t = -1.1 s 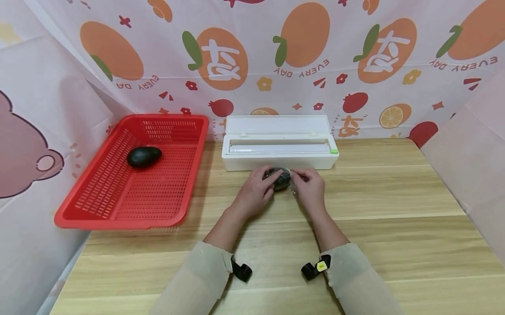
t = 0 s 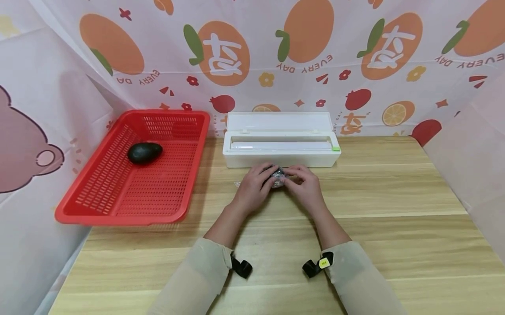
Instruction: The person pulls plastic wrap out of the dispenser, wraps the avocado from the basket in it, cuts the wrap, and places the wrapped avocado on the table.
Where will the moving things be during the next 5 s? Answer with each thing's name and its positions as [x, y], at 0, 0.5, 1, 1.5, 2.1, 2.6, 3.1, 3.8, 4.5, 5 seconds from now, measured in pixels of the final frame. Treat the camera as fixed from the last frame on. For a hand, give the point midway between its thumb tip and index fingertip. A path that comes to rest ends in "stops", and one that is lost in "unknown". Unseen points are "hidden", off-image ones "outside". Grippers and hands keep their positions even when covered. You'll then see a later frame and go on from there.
dark avocado in plastic wrap: [277, 179] [273, 179] [272, 183] [271, 183] [272, 179] [274, 182] [275, 184] [272, 190] [273, 195] [279, 192]
left hand: [264, 173] [259, 166] [259, 168] [254, 173] [255, 165] [257, 166] [259, 166] [258, 170] [257, 175] [258, 166]
right hand: [269, 174] [264, 174] [262, 178] [262, 179] [262, 179] [266, 177] [262, 175] [260, 177] [259, 176] [270, 174]

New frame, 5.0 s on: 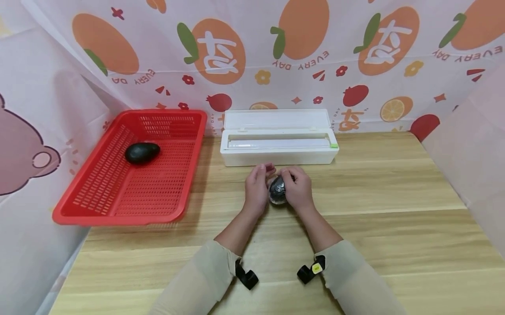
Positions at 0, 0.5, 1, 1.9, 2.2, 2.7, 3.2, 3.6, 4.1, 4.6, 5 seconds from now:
dark avocado in plastic wrap: [277, 190] [281, 187] [272, 183] [277, 179] [278, 179] [270, 177] [260, 173] [270, 175] [284, 177] [317, 177] [355, 175]
left hand: [256, 164] [264, 165] [260, 167] [260, 165] [261, 164] [257, 166] [243, 160] [253, 166] [266, 170] [267, 172] [233, 154]
right hand: [267, 172] [272, 159] [269, 159] [272, 159] [269, 160] [261, 164] [248, 173] [260, 171] [279, 175] [307, 179] [344, 174]

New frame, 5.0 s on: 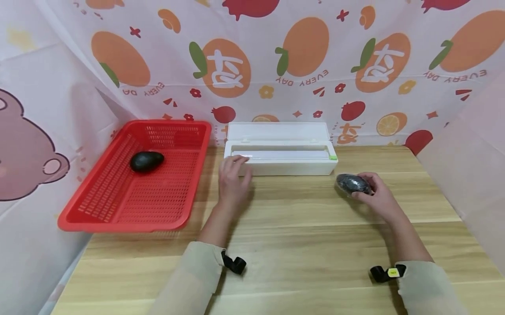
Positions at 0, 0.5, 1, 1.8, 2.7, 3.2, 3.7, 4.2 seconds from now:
dark avocado in plastic wrap: [353, 185] [345, 160] [341, 151] [344, 152] [351, 155] [358, 157] stops
left hand: [237, 163] [219, 158] [221, 158] [222, 157] [224, 156] [223, 154] [227, 153] [224, 150]
right hand: [343, 184] [336, 158] [336, 146] [340, 147] [311, 152] [308, 156] [308, 150] [308, 149]

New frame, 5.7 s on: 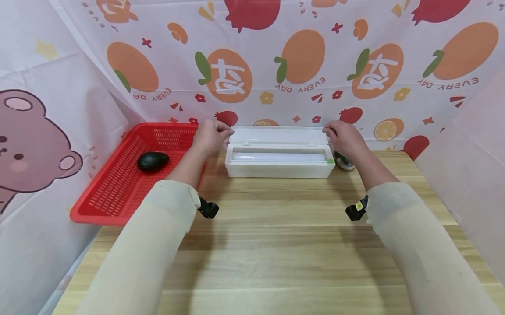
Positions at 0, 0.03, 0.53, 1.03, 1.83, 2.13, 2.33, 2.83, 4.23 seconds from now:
clear plastic wrap sheet: [279, 143] [279, 143] [280, 137] [281, 131] [281, 122] [281, 118] [281, 115] [282, 108] [282, 91]
left hand: [219, 132] [219, 131] [219, 122] [215, 111] [214, 91] [212, 84] [212, 79] [209, 65] [200, 27]
right hand: [312, 132] [312, 131] [315, 120] [317, 109] [323, 92] [324, 82] [325, 77] [330, 63] [344, 21]

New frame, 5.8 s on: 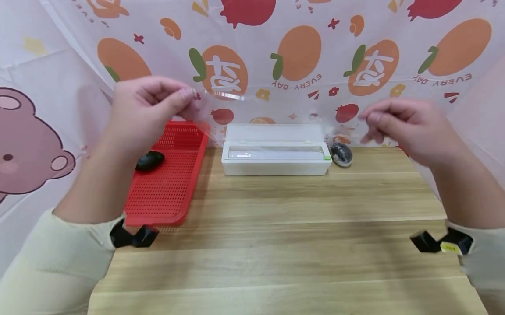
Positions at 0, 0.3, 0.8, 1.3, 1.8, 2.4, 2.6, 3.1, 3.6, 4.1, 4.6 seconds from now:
clear plastic wrap sheet: [277, 124] [275, 177] [272, 215] [273, 213] [273, 214] [273, 217] [273, 216] [274, 220] [276, 218] stops
left hand: [180, 94] [192, 177] [207, 252] [205, 267] [202, 269] [208, 264] [206, 272] [217, 239] [238, 192] [235, 199] [225, 241]
right hand: [355, 121] [336, 193] [308, 260] [311, 271] [312, 271] [312, 278] [312, 282] [306, 241] [303, 194] [309, 217] [311, 263]

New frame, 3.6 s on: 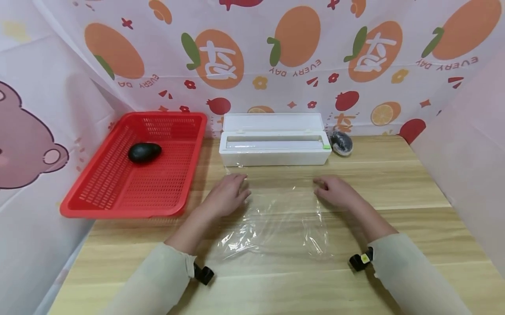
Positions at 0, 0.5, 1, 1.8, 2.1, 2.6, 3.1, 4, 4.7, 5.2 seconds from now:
dark green avocado: [144, 153] [144, 153] [144, 153] [144, 153] [144, 153] [148, 149] [145, 153] [149, 158] [166, 133] [233, 172]
left hand: [236, 184] [233, 191] [223, 233] [174, 186] [136, 143] [137, 149] [133, 157] [141, 156] [158, 140] [226, 181]
right hand: [302, 185] [307, 208] [309, 254] [307, 257] stops

